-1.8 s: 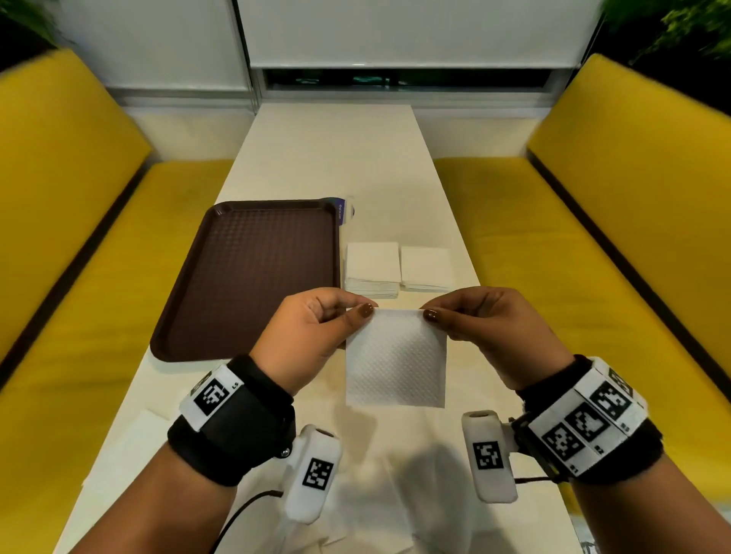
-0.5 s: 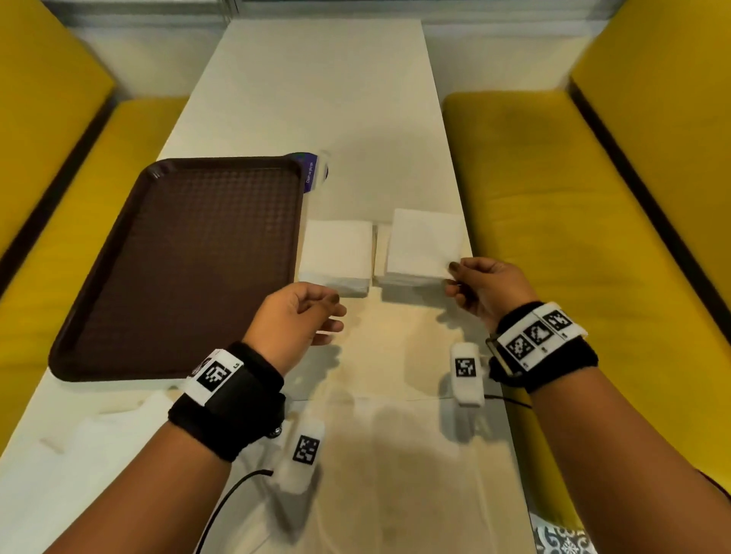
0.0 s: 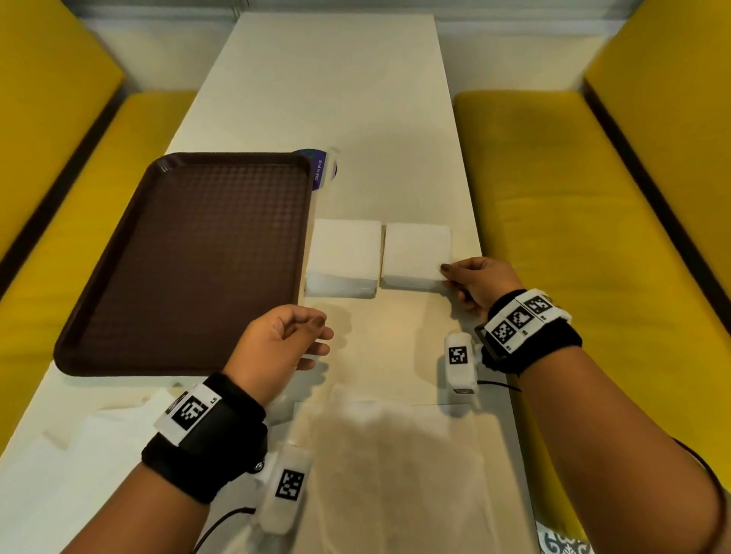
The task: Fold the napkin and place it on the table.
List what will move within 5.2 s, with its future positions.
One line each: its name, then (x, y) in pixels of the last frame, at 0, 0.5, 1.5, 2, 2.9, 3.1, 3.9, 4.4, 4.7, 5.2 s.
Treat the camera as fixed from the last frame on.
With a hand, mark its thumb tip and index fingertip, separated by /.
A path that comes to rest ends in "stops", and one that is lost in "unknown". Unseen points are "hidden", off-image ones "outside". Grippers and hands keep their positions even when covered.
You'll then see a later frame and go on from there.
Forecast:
white paper napkin: hidden hidden (339, 484) (339, 484) (335, 485) (347, 485) (285, 481) (224, 500) (216, 508) (206, 493)
left hand: (317, 317)/(324, 317) (299, 338)/(308, 339) (230, 471)/(225, 439) (216, 501)/(222, 454) (218, 506)/(221, 458) (219, 504)/(222, 460) (214, 481)/(217, 441) (146, 507)/(150, 440) (127, 485)/(120, 443) (96, 462)/(89, 466)
right hand: (441, 267)/(447, 273) (446, 304)/(456, 316) (346, 464)/(380, 444) (346, 464)/(377, 452) (348, 471)/(364, 485) (360, 465)/(373, 482) (294, 518)/(347, 439) (253, 497)/(253, 466) (234, 494)/(250, 437) (219, 478)/(227, 504)

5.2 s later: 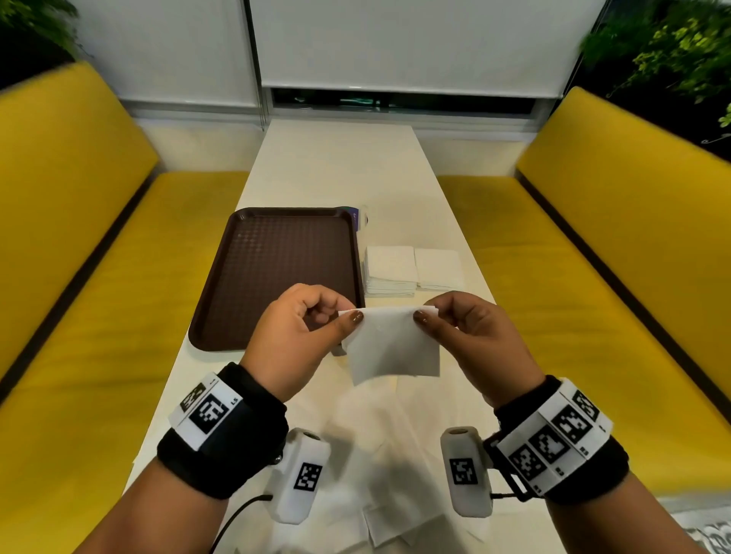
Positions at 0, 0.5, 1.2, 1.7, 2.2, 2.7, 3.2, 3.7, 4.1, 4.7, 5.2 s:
white paper napkin: (392, 343) (388, 354) (370, 337) (371, 336) (370, 321) (367, 339) (356, 332) (348, 347) (349, 351) (354, 354) (348, 348)
left hand: (353, 312)/(352, 312) (359, 326)/(363, 335) (335, 312)/(348, 313) (340, 318)/(345, 302) (346, 321)/(360, 326) (338, 340)/(349, 340) (326, 323)/(329, 333) (317, 321)/(336, 313) (320, 317)/(341, 315) (328, 317)/(349, 313) (316, 314)/(338, 308)
right hand: (417, 312)/(423, 322) (418, 311)/(422, 326) (395, 333)/(409, 351) (396, 335)/(408, 332) (392, 324)/(404, 299) (378, 297)/(393, 278) (372, 308)/(369, 310) (360, 309)/(360, 302) (358, 309)/(356, 316) (361, 309)/(359, 318) (387, 305)/(387, 294)

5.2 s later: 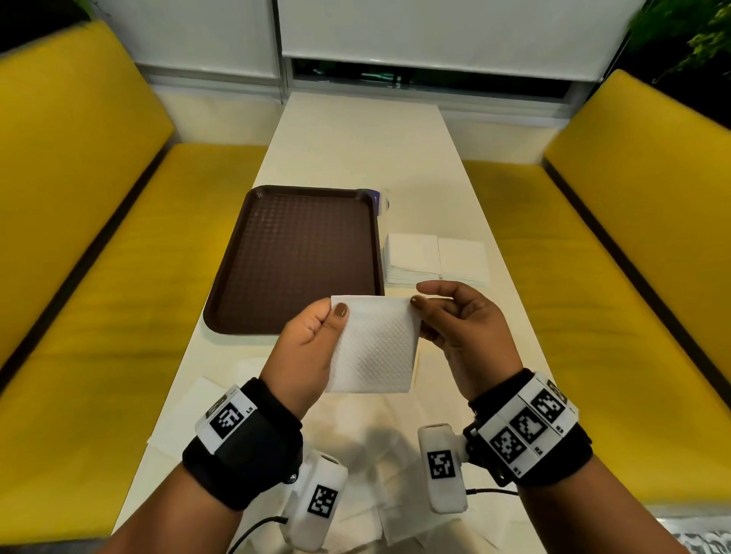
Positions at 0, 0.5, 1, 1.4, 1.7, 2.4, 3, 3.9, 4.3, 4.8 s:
white paper napkin: (372, 344) (364, 342) (382, 349) (399, 362) (414, 335) (480, 294) (481, 244) (465, 258) stops
left hand: (341, 306)/(364, 301) (329, 305)/(351, 300) (341, 319)/(345, 306) (409, 318)/(410, 317) (400, 288)/(403, 293) (451, 292)/(448, 291) (441, 259)/(439, 253) (421, 274)/(418, 273) (426, 291)/(428, 292) (410, 347)/(413, 350)
right hand: (417, 302)/(417, 289) (404, 321)/(393, 327) (416, 335)/(413, 339) (415, 338)/(412, 341) (465, 317)/(459, 322) (502, 291)/(489, 282) (504, 265)/(507, 262) (491, 263)/(495, 270) (500, 337)/(506, 337) (492, 412)/(512, 385)

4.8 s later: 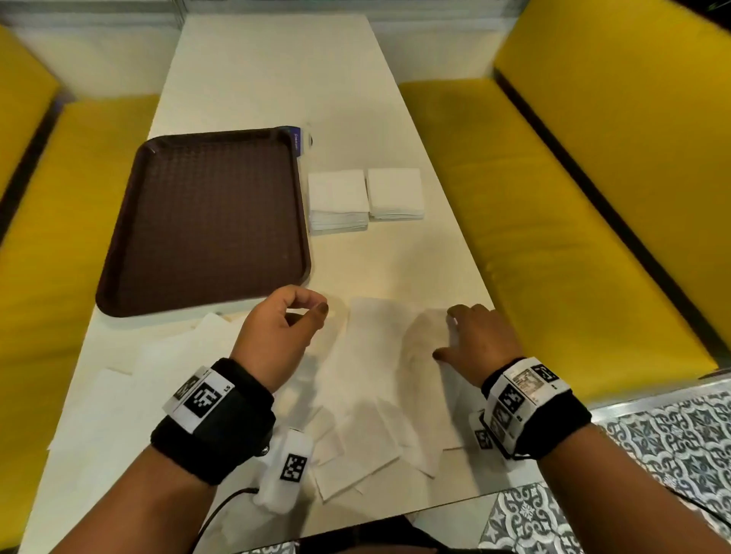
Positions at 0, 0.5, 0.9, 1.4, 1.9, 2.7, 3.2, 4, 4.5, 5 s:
white paper napkin: (457, 377) (446, 382) (442, 384) (396, 332) (333, 297) (291, 293) (300, 309) (279, 297) (269, 298) (291, 302)
left hand: (321, 300)/(324, 302) (300, 315)/(300, 320) (322, 324)/(322, 324) (367, 313)/(364, 315) (291, 291)/(281, 261) (244, 263)/(245, 257) (273, 279)/(282, 284) (242, 268)/(255, 265) (231, 268)/(244, 253) (260, 270)/(269, 262)
right hand: (429, 350)/(449, 319) (434, 338)/(446, 336) (461, 321)/(462, 325) (436, 262)/(439, 258) (378, 272)/(389, 258) (337, 254)/(333, 254) (335, 258)/(344, 261) (318, 290)/(326, 299) (304, 311)/(317, 309) (317, 256)/(324, 244)

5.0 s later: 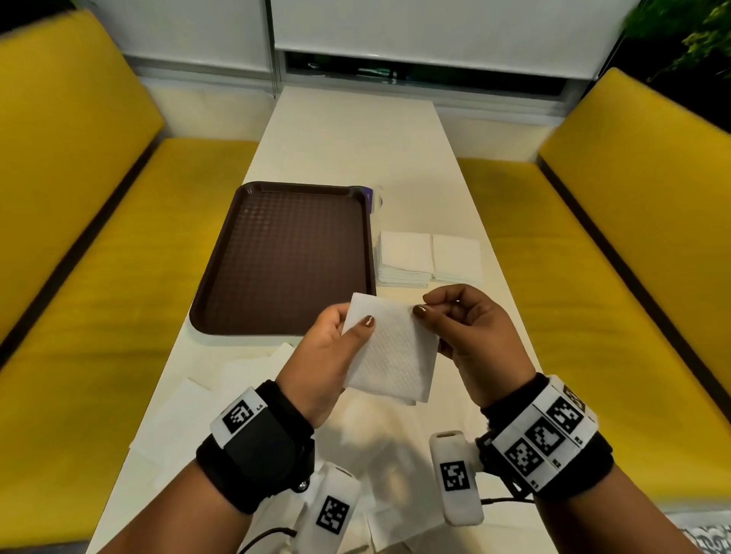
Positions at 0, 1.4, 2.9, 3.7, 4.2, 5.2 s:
white paper napkin: (392, 347) (389, 348) (395, 349) (381, 381) (380, 402) (449, 373)
left hand: (369, 316)/(370, 309) (382, 346)/(380, 338) (386, 378)/(373, 351) (381, 343)/(357, 301) (400, 357)/(392, 356) (431, 319)/(429, 320)
right hand: (419, 311)/(425, 302) (433, 323)/(402, 360) (421, 340)/(419, 377) (410, 354)/(410, 375) (403, 363)/(402, 370) (485, 336)/(473, 341)

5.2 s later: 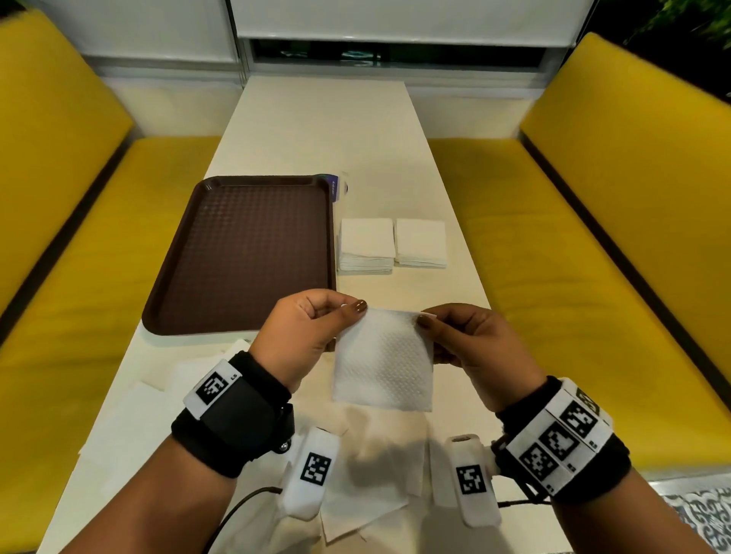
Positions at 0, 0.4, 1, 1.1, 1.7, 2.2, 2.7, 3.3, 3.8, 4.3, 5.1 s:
white paper napkin: (384, 359) (407, 336) (404, 269) (405, 263) (423, 236) stops
white paper napkin: (455, 459) (455, 459) (455, 459) (455, 459) (455, 459) (455, 459) (455, 459) (455, 459) (463, 434) (464, 383) (382, 375)
left hand: (361, 304)/(365, 306) (378, 292)/(383, 286) (393, 263)/(391, 264) (388, 261)/(388, 261) (358, 258)/(354, 255) (357, 273)/(356, 271) (371, 318)/(370, 316) (375, 353)/(374, 352) (379, 360)/(377, 357) (450, 384)/(438, 346) (361, 340)/(337, 304)
right hand: (423, 319)/(412, 324) (440, 300)/(430, 304) (433, 289)/(433, 288) (434, 277)/(435, 276) (444, 248)/(447, 247) (449, 260)/(456, 265) (454, 379)/(461, 346) (472, 379)/(483, 357) (482, 372)/(491, 374) (491, 344)/(495, 311) (406, 348)/(428, 312)

